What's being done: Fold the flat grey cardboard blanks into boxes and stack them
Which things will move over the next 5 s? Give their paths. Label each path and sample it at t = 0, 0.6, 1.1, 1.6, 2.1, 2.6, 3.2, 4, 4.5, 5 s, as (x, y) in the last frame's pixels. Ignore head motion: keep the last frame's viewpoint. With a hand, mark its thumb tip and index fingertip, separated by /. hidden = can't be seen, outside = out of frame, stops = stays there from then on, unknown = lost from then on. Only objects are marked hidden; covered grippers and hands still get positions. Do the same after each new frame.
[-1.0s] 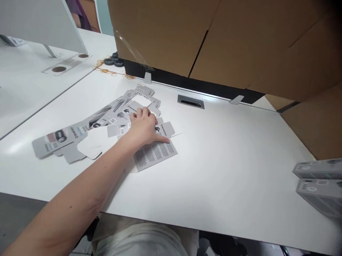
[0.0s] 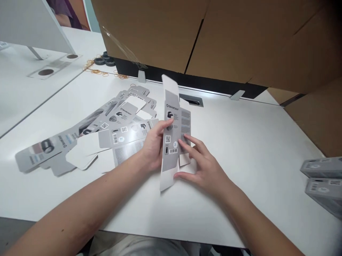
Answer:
grey SilverCrest cardboard box blank: (175, 135) (172, 139) (165, 134) (168, 129) (180, 121) (179, 135) (178, 131) (175, 127) (169, 125) (175, 128)
left hand: (177, 116)/(188, 123) (162, 106)/(184, 127) (153, 101)/(177, 119) (165, 102)/(174, 116) (192, 129)/(180, 126) (189, 121)/(182, 122) (192, 128)/(178, 122) (181, 116)/(179, 120) (176, 112)/(178, 116) (183, 115)/(181, 117)
right hand: (174, 172)/(179, 139) (180, 182)/(179, 158) (169, 202)/(170, 157) (178, 201)/(179, 146) (204, 146)/(204, 142) (195, 147)/(188, 146) (197, 147)/(194, 148) (184, 168)/(192, 140) (189, 161)/(183, 162) (186, 165)/(179, 162)

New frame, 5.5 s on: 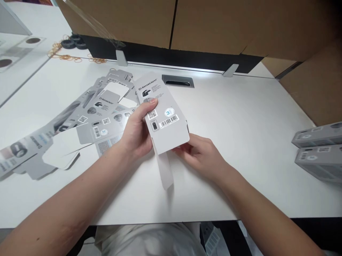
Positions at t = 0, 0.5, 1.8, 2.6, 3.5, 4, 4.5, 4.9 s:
grey SilverCrest cardboard box blank: (160, 114) (163, 115) (141, 104) (145, 100) (151, 101) (155, 103) (150, 100) (155, 97)
left hand: (166, 98)/(167, 99) (164, 99)/(169, 101) (130, 80)/(141, 86) (139, 78)/(154, 86) (149, 85)/(159, 95) (158, 89)/(159, 98) (153, 82)/(158, 94) (167, 92)/(166, 97)
right hand: (174, 148)/(174, 150) (182, 145)/(175, 148) (184, 141)/(178, 145) (170, 157)/(165, 128) (168, 155)/(169, 120) (162, 158)/(161, 124) (171, 149)/(176, 117) (169, 152)/(174, 115)

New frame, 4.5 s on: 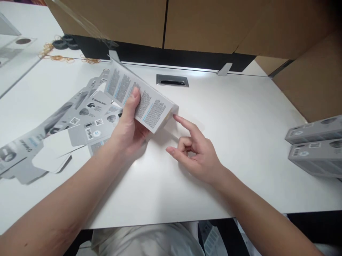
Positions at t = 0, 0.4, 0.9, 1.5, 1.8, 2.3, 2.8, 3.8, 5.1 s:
grey SilverCrest cardboard box blank: (142, 100) (147, 96) (125, 93) (140, 94) (130, 94) (140, 100) (131, 99) (158, 111) (158, 110)
left hand: (143, 82)/(150, 94) (157, 92)/(158, 97) (127, 76)/(134, 84) (142, 86)/(151, 92) (133, 78)/(141, 88) (144, 86)/(147, 93) (134, 80)/(139, 88) (172, 104)/(170, 107) (169, 106)/(164, 105)
right hand: (164, 149)/(169, 116) (162, 152)/(168, 115) (184, 127)/(192, 128) (187, 128)/(197, 140) (182, 129)/(192, 143) (179, 133)/(184, 148) (170, 144)/(179, 118) (169, 146)/(191, 113) (178, 139)/(187, 124)

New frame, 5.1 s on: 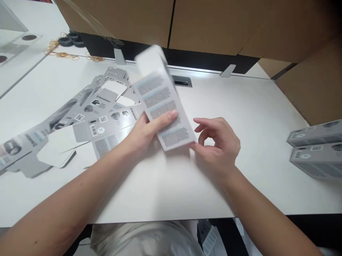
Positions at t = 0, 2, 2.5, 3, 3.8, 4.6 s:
grey SilverCrest cardboard box blank: (112, 132) (112, 132) (111, 134) (124, 143) (137, 137) (156, 114)
left hand: (176, 104)/(169, 103) (160, 132)/(159, 112) (143, 141)/(133, 112) (148, 133)/(136, 116) (146, 110)/(143, 109) (141, 94)/(135, 95)

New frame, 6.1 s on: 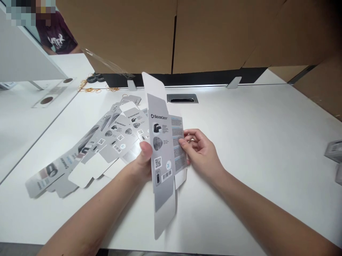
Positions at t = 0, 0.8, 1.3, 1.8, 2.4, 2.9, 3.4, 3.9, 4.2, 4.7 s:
grey SilverCrest cardboard box blank: (167, 149) (156, 143) (157, 140) (156, 141) (155, 137) (152, 128) (165, 130) (165, 128) (169, 126) (157, 120)
left hand: (144, 139)/(178, 140) (138, 117)/(173, 130) (144, 117)/(168, 127) (140, 118)/(172, 127) (147, 120)/(170, 127) (160, 120)/(153, 121) (171, 123)/(163, 120) (169, 123)/(170, 125) (175, 129)/(173, 128) (164, 118)/(168, 122)
right hand: (178, 138)/(181, 136) (174, 171)/(172, 177) (177, 169)/(170, 180) (172, 176)/(163, 186) (181, 163)/(172, 165) (184, 152)/(191, 127) (182, 145)/(183, 127) (169, 168)/(178, 132) (170, 159)/(187, 147) (172, 162)/(188, 163)

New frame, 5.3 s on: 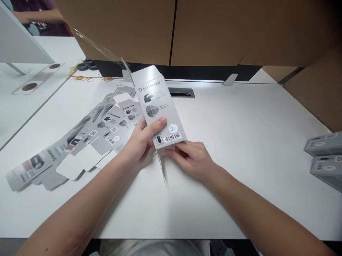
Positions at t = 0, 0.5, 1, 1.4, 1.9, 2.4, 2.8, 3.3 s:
grey SilverCrest cardboard box blank: (159, 110) (146, 110) (140, 109) (151, 110) (144, 107) (148, 109) (151, 110) (151, 112)
left hand: (168, 114)/(166, 114) (152, 105)/(156, 111) (146, 101)/(151, 105) (157, 107)/(162, 115) (150, 102)/(159, 108) (152, 104)/(168, 112) (155, 106)/(168, 113) (153, 104)/(161, 106)
right hand: (169, 148)/(165, 151) (170, 148)/(170, 150) (168, 150)/(163, 147) (166, 154)/(160, 147) (169, 150)/(166, 147) (166, 154)/(162, 147) (163, 156)/(162, 147) (165, 151)/(169, 151)

